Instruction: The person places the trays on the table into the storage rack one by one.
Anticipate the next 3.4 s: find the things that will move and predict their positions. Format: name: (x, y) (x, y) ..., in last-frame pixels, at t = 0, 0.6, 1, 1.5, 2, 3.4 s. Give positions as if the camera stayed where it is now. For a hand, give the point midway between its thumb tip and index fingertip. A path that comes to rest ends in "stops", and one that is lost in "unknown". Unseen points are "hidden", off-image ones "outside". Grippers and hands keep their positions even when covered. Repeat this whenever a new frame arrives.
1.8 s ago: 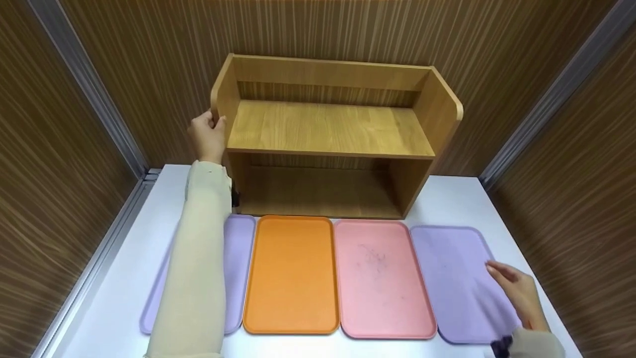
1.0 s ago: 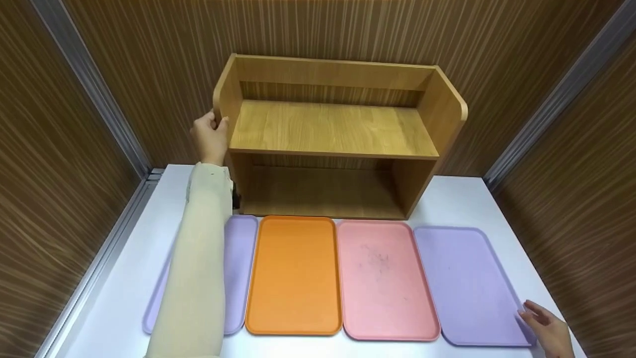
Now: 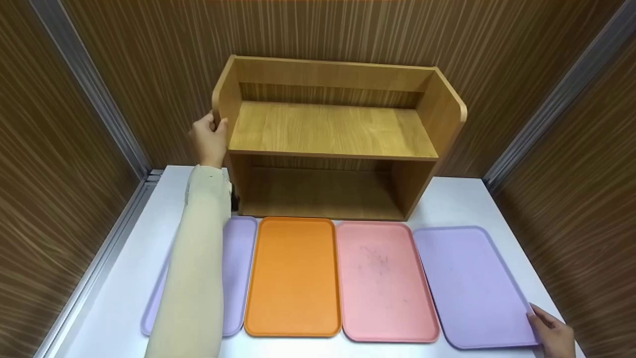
lavender tray: (473, 285) (475, 284) (477, 282) (480, 270) (474, 264) (404, 259)

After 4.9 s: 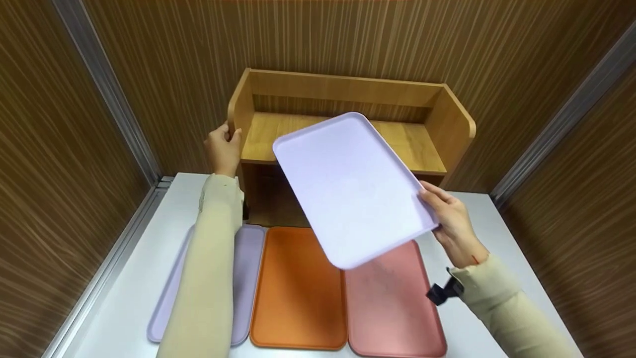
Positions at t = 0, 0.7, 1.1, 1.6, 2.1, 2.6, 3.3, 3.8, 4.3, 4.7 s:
lavender tray: hidden (327, 152) (316, 145) (301, 140) (296, 142) (289, 145) stops

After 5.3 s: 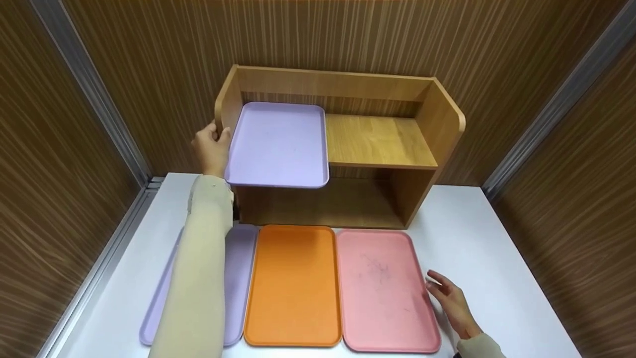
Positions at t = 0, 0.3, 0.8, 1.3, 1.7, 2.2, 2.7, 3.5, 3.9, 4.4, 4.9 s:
pink tray: (386, 288) (386, 288) (385, 288) (388, 287) (389, 286) (391, 286) (402, 279) (412, 263) (415, 256) (415, 240) (416, 209)
right hand: (433, 273) (433, 277) (428, 281) (430, 275) (431, 272) (435, 270) (448, 267) (462, 252) (466, 244) (468, 227) (469, 197)

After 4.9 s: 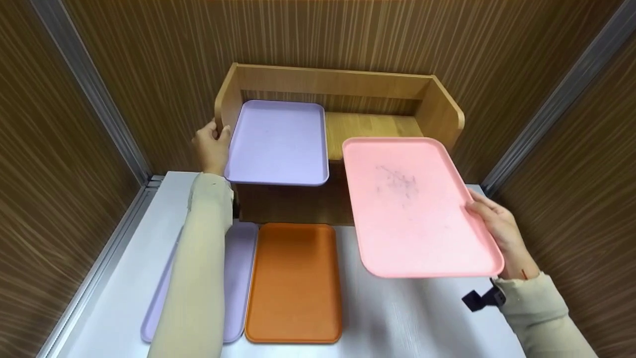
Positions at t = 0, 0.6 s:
pink tray: (416, 205) (406, 177)
right hand: (469, 194) (457, 168)

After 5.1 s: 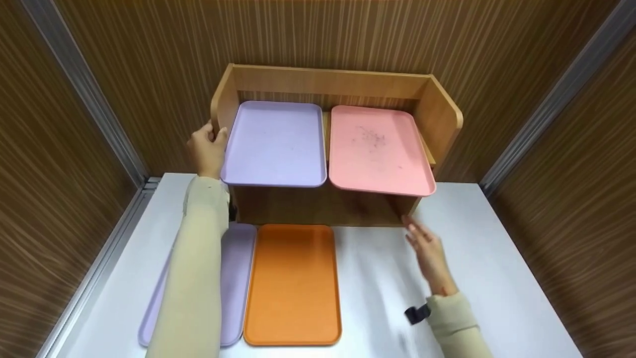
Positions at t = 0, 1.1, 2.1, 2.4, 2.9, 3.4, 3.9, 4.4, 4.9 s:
orange tray: (294, 282) (294, 282) (293, 283) (299, 283) (306, 285) (313, 278) (321, 278) (334, 266) (356, 247)
right hand: (414, 219) (347, 281) (342, 296) (347, 292) (355, 285) (367, 274) (376, 275) (391, 269) (410, 254)

